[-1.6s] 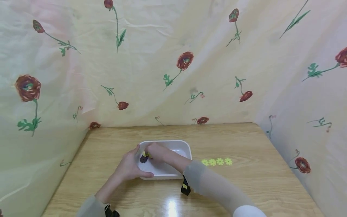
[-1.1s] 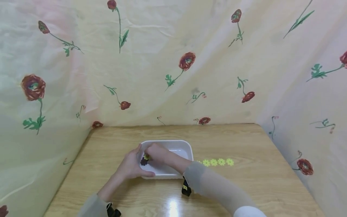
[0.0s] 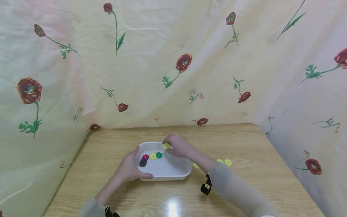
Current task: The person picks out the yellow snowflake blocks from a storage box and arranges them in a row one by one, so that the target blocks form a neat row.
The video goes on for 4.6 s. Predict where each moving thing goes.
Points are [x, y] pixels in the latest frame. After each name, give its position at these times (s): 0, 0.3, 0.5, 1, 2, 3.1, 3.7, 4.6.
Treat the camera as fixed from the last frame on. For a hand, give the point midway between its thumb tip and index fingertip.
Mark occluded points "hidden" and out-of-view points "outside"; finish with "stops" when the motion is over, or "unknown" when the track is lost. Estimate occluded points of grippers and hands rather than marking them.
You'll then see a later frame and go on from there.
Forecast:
yellow snowflake block: [166, 146] [174, 145] [177, 144] [186, 141] [210, 145] [224, 150] [231, 153] [234, 159]
right hand: [170, 147] [177, 147] [181, 146] [191, 143] [213, 145] [228, 151] [235, 154] [239, 160]

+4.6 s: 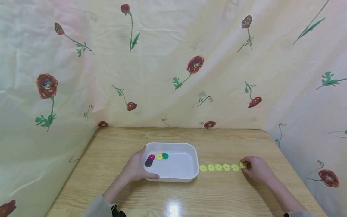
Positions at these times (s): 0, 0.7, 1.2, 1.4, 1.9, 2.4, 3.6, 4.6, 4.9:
right hand: [247, 167] [248, 170] [246, 160] [244, 152] [229, 140] [207, 136] [174, 146] [165, 155] [163, 158]

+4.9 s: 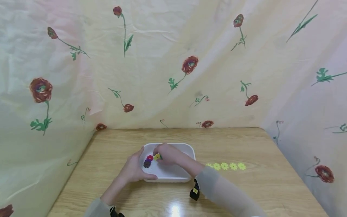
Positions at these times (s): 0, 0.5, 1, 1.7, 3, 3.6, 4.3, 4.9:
yellow snowflake block: [157, 157] [157, 159] [157, 159] [162, 152] [175, 148] [183, 147] [189, 146] [195, 147]
right hand: [160, 158] [160, 161] [162, 161] [164, 154] [178, 151] [185, 150] [191, 149] [198, 149]

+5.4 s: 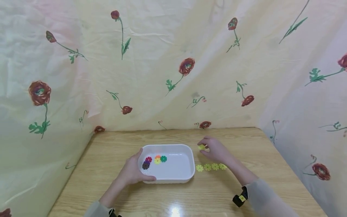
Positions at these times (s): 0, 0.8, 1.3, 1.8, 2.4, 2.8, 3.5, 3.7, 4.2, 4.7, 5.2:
yellow snowflake block: [202, 147] [218, 148] [225, 151] [231, 153] [237, 155] [240, 157] [245, 161] [246, 163] stops
right hand: [205, 149] [221, 149] [228, 152] [234, 154] [240, 156] [244, 158] [249, 161] [250, 163] [250, 164] [250, 164] [245, 152]

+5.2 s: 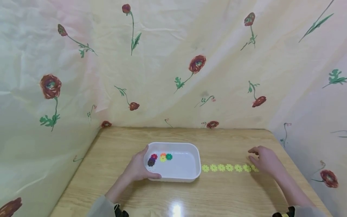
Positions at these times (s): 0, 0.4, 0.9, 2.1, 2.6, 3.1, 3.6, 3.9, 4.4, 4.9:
right hand: [254, 155] [241, 148] [225, 144] [191, 142] [179, 146] [169, 154] [165, 158] [165, 160] stops

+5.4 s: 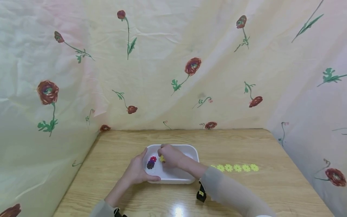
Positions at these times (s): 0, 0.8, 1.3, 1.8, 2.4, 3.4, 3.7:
yellow snowflake block: [162, 159] [177, 153] [188, 150] [200, 148] [215, 150] [245, 154] [254, 157]
right hand: [167, 160] [180, 155] [192, 152] [203, 150] [219, 151] [248, 156] [256, 158]

